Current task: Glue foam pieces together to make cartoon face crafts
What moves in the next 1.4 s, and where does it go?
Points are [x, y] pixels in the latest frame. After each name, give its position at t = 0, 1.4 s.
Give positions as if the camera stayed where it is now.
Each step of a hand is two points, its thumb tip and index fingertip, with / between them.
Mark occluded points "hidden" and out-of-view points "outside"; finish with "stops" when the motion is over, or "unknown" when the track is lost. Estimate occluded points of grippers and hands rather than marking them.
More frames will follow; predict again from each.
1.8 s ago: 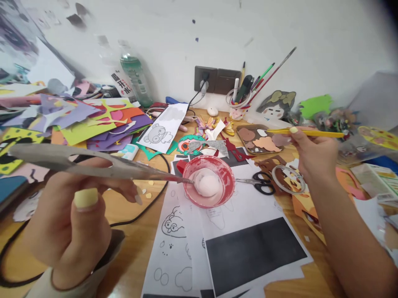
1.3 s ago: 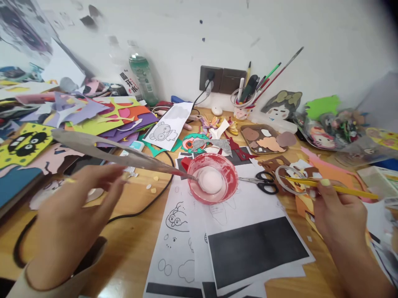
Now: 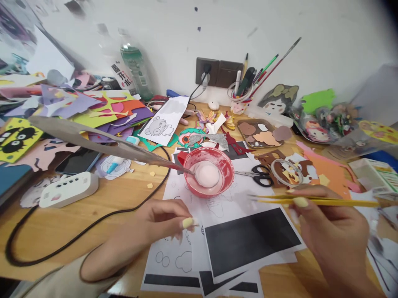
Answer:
yellow craft tweezers: [314, 201] [278, 226]
small white foam piece: [195, 222] [214, 229]
left hand: [193, 222]/[190, 230] [214, 230]/[211, 237]
right hand: [291, 197]/[291, 194] [259, 219]/[264, 212]

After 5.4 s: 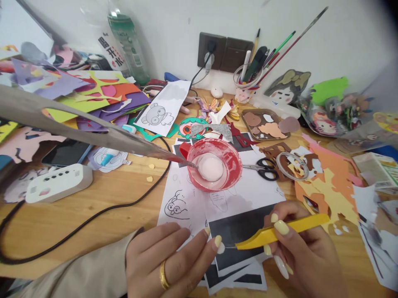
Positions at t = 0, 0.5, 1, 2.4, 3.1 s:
yellow craft tweezers: [281, 232] [292, 230] [344, 267] [238, 145] [266, 129]
long metal spoon: [106, 135] [106, 135] [106, 135] [102, 172] [113, 169]
small white foam piece: [220, 248] [230, 240] [237, 233] [213, 168] hidden
right hand: [272, 220]/[273, 221] [280, 214]/[287, 215] [312, 248]/[330, 249] [228, 147]/[225, 146] [267, 114]/[274, 124]

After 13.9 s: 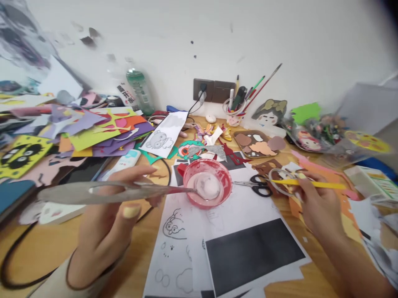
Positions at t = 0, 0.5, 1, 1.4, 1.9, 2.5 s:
yellow craft tweezers: [308, 184] [321, 193] [312, 193] [320, 198] [286, 249] [276, 251]
long metal spoon: [124, 193] [136, 187] stops
small pale yellow foam piece: hidden [148, 198] [154, 210] [161, 220] [209, 240] [211, 247]
left hand: [137, 197]/[153, 170] [133, 210]/[140, 201] [141, 207]/[153, 201] [157, 223]/[164, 221] [208, 241]/[209, 249] [211, 249]/[214, 254]
right hand: [297, 176]/[301, 173] [307, 185]/[312, 183] [301, 187]/[304, 185] [305, 190]/[310, 186] [268, 239]/[270, 230] [257, 242]/[259, 234]

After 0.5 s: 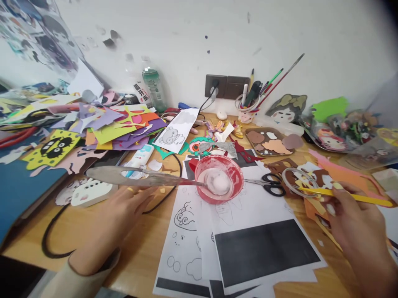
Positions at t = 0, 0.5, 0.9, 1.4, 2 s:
yellow craft tweezers: [344, 195] [333, 196] [343, 200] [302, 246] [291, 248]
small pale yellow foam piece: [162, 190] [169, 200] [175, 210] [221, 233] [222, 239]
left hand: [150, 199]/[156, 191] [156, 198]/[167, 193] [172, 212]/[177, 211] [220, 232]/[220, 240] [222, 240]/[225, 246]
right hand: [328, 187]/[334, 185] [321, 188]/[324, 186] [326, 191]/[331, 187] [283, 235]/[285, 227] [270, 237]/[273, 230]

